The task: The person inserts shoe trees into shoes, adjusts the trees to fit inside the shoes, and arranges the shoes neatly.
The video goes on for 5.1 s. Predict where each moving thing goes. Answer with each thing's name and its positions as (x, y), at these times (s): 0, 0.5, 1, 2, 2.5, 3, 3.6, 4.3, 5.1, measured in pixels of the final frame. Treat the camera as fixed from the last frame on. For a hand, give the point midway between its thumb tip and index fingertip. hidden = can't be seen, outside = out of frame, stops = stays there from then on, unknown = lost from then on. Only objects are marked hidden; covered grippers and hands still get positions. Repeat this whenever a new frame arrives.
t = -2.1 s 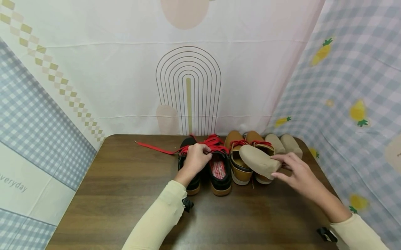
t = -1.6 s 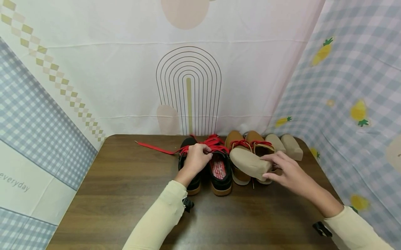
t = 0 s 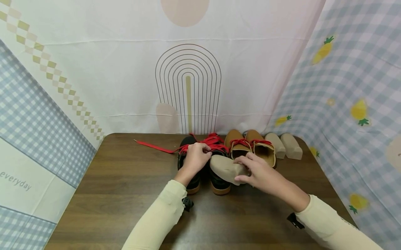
beige foam shoe tree: (227, 169) (224, 168) (221, 167) (220, 167) (220, 166) (219, 166) stops
right hand: (235, 171) (231, 171) (226, 171) (223, 170) (221, 169) (219, 165) (218, 164) (217, 161) (217, 159)

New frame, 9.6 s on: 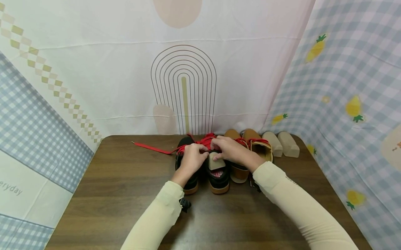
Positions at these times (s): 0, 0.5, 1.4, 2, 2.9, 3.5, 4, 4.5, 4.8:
left hand: (210, 151) (210, 152) (210, 151) (210, 151) (210, 152) (210, 152) (211, 152) (208, 151) (196, 147)
right hand: (215, 155) (215, 156) (215, 156) (215, 155) (215, 155) (214, 155) (215, 154) (217, 152) (223, 155)

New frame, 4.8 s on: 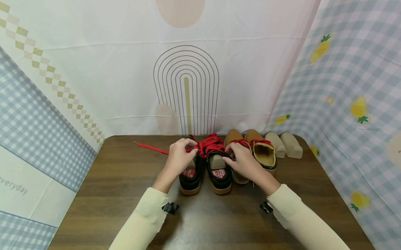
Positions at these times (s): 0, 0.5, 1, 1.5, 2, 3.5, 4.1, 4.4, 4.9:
beige foam shoe tree: (217, 162) (217, 162) (217, 162) (214, 163) (213, 163) (206, 161) (198, 159) (194, 157) (187, 155)
black shoe with red laces: (218, 166) (218, 166) (218, 166) (214, 167) (213, 167) (206, 165) (198, 163) (194, 162) (187, 159)
black shoe with red laces: (190, 167) (190, 167) (190, 165) (190, 166) (189, 166) (185, 165) (177, 163) (173, 162) (167, 159)
left hand: (198, 147) (180, 156) (181, 164) (182, 166) (182, 166) (176, 165) (169, 163) (165, 161) (159, 157)
right hand: (226, 156) (230, 168) (229, 170) (225, 171) (223, 170) (216, 164) (208, 162) (203, 161) (196, 158)

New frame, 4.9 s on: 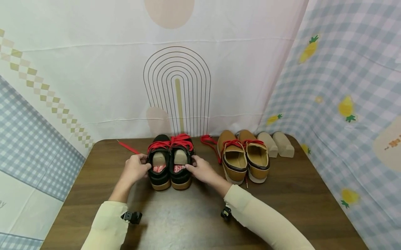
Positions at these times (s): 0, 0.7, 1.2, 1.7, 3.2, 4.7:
black shoe with red laces: (159, 162) (154, 160) stops
left hand: (151, 161) (145, 157) (144, 156) (144, 156) (181, 149) (196, 151)
right hand: (190, 160) (184, 158) (183, 158) (189, 157) (248, 153) (241, 158)

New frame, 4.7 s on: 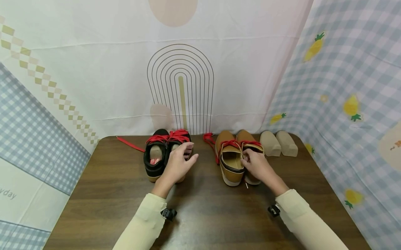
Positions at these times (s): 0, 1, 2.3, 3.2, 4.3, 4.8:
tan boat shoe with red laces: (229, 158) (216, 161) (213, 162) stops
tan boat shoe with red laces: (251, 157) (238, 160) (234, 162) stops
left hand: (198, 149) (202, 152) (205, 153) stops
right hand: (243, 157) (229, 160) (224, 163) (246, 159) (276, 144) (276, 145)

